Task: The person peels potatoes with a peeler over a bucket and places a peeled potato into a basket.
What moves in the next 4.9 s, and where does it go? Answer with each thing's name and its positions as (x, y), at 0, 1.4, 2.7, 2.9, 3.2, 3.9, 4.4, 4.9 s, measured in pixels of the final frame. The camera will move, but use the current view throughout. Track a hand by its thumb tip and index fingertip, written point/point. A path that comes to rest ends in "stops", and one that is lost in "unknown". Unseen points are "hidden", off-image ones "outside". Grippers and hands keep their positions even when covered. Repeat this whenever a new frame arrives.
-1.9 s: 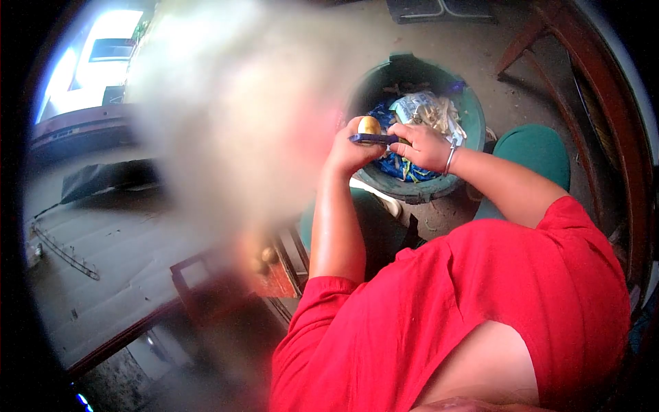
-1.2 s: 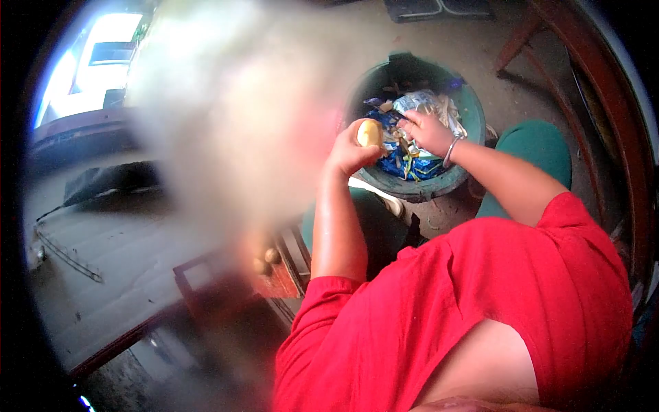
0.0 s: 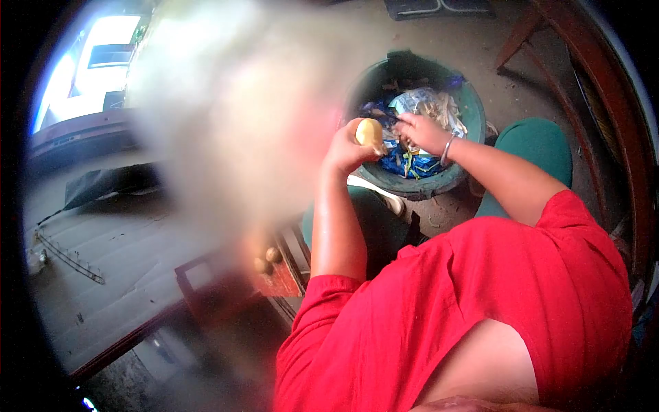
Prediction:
dark blue peeler: (391, 116) (377, 131) (381, 123) (389, 110) (385, 114) (381, 123) (381, 119) (384, 117)
left hand: (380, 148)/(375, 128) (379, 140)/(370, 121) (377, 141)/(370, 120) (377, 141)/(370, 118) (377, 137)/(364, 114) (381, 137)/(365, 117) (377, 139)/(362, 119) (382, 140)/(367, 122)
right hand: (397, 127)/(398, 128) (393, 142)/(394, 131) (394, 134)/(399, 126) (397, 121)/(403, 122) (395, 128)/(397, 123) (394, 136)/(399, 126) (394, 133)/(400, 125) (394, 131)/(399, 122)

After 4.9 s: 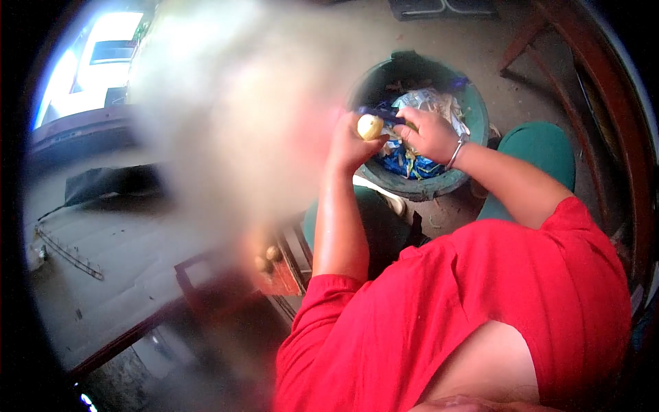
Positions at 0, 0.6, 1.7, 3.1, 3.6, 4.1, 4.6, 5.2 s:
small peeled potato: (370, 127) (368, 125) (370, 127) (366, 124) (336, 120) (328, 138) (322, 152) (332, 144)
dark blue peeler: (387, 116) (384, 121) (386, 116) (390, 102) (391, 124) (383, 141) (377, 149) (376, 139)
left hand: (385, 140)/(370, 121) (386, 135)/(364, 115) (379, 135)/(370, 118) (380, 130)/(364, 109) (349, 126)/(338, 125) (299, 148)/(293, 153) (312, 151)/(304, 154) (316, 139)/(303, 141)
right hand: (397, 130)/(402, 122) (397, 133)/(404, 122) (398, 130)/(402, 121) (400, 120)/(403, 118) (398, 135)/(406, 139) (393, 152)/(400, 148) (387, 157)/(392, 152) (384, 145)/(388, 141)

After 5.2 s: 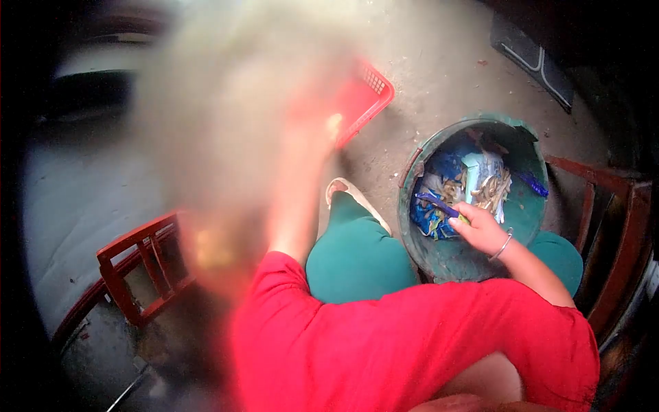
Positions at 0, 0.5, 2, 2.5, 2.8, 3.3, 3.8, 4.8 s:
small peeled potato: (335, 125) (356, 118) stops
dark blue peeler: (441, 205) (438, 210) (437, 227) (440, 225) (449, 228) (497, 238) (514, 255) (507, 233)
pink plastic basket: (348, 103) (342, 113) (347, 119) stops
larger brown potato: hidden hidden hidden hidden hidden (436, 220) (490, 257) (486, 238)
left hand: (342, 135)/(317, 124) (350, 174)/(341, 160) (232, 237)/(202, 238) (233, 238)/(207, 230) (243, 220)/(212, 204) (437, 243)/(432, 197) (500, 276)/(496, 233) (493, 266)/(488, 215)
right hand: (450, 224)/(452, 217) (449, 229)/(452, 222) (449, 243)/(449, 238) (449, 243)/(449, 235) (456, 247)/(453, 241) (495, 261)/(490, 253) (507, 274)/(498, 271) (504, 257)/(491, 247)

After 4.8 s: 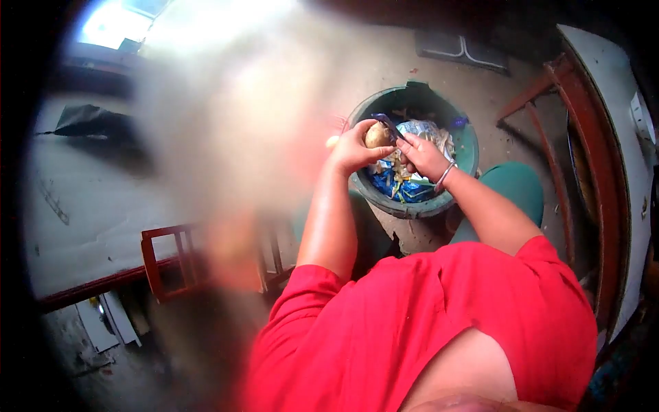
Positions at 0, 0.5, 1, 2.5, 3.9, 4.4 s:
dark blue peeler: (391, 127) (393, 130) (389, 140) (386, 136) (393, 131) (395, 127)
left hand: (391, 150)/(378, 126) (389, 156)/(376, 130) (386, 153)/(378, 128) (386, 152)/(388, 140) (384, 154)/(379, 134) (386, 153)/(379, 132)

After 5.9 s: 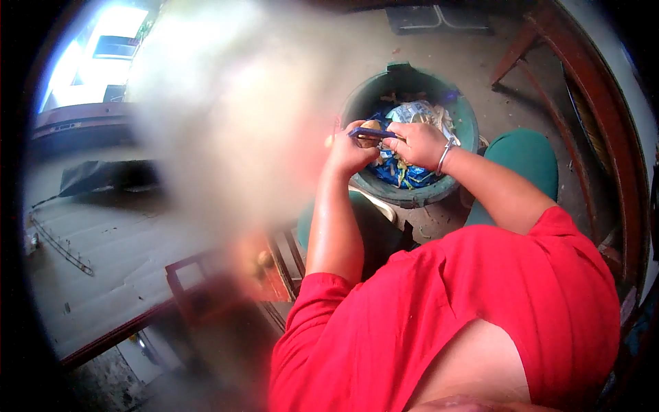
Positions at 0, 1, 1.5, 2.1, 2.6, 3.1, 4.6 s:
dark blue peeler: (376, 133) (376, 127) (375, 133) (390, 117) (385, 117) (380, 125) (383, 116)
right hand: (386, 142)/(397, 138) (386, 138)/(393, 135) (386, 142)/(397, 136) (393, 127)/(400, 134) (391, 129)/(392, 129) (390, 135)/(393, 132) (388, 128)/(394, 130)

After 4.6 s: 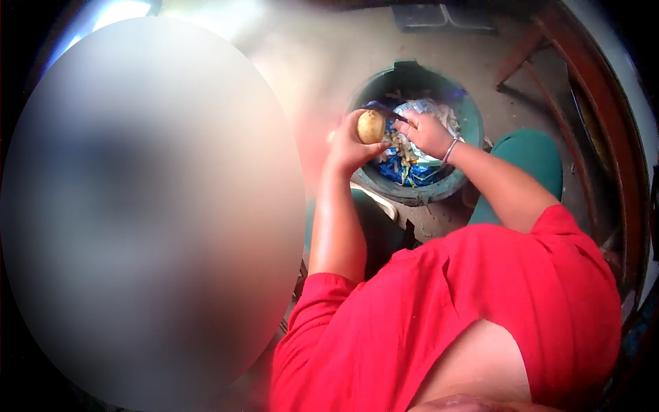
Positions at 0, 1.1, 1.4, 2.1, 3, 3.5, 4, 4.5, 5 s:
dark blue peeler: (390, 112) (385, 126) (402, 103) (393, 110) (388, 119) (389, 114) (391, 111) (403, 130) (380, 125)
left hand: (384, 144)/(366, 113) (384, 145)/(371, 118) (385, 145)/(370, 115) (387, 146)/(373, 116) (383, 151)/(373, 121) (385, 147)/(375, 117) (387, 148)/(376, 116) (397, 146)/(383, 112) (384, 140)/(371, 112)
right hand: (395, 124)/(401, 127) (396, 135)/(400, 134) (408, 113)/(414, 120) (398, 124)/(405, 125) (395, 131)/(402, 129) (398, 127)/(403, 126) (398, 125)/(403, 125) (402, 132)/(413, 142) (392, 135)/(401, 131)

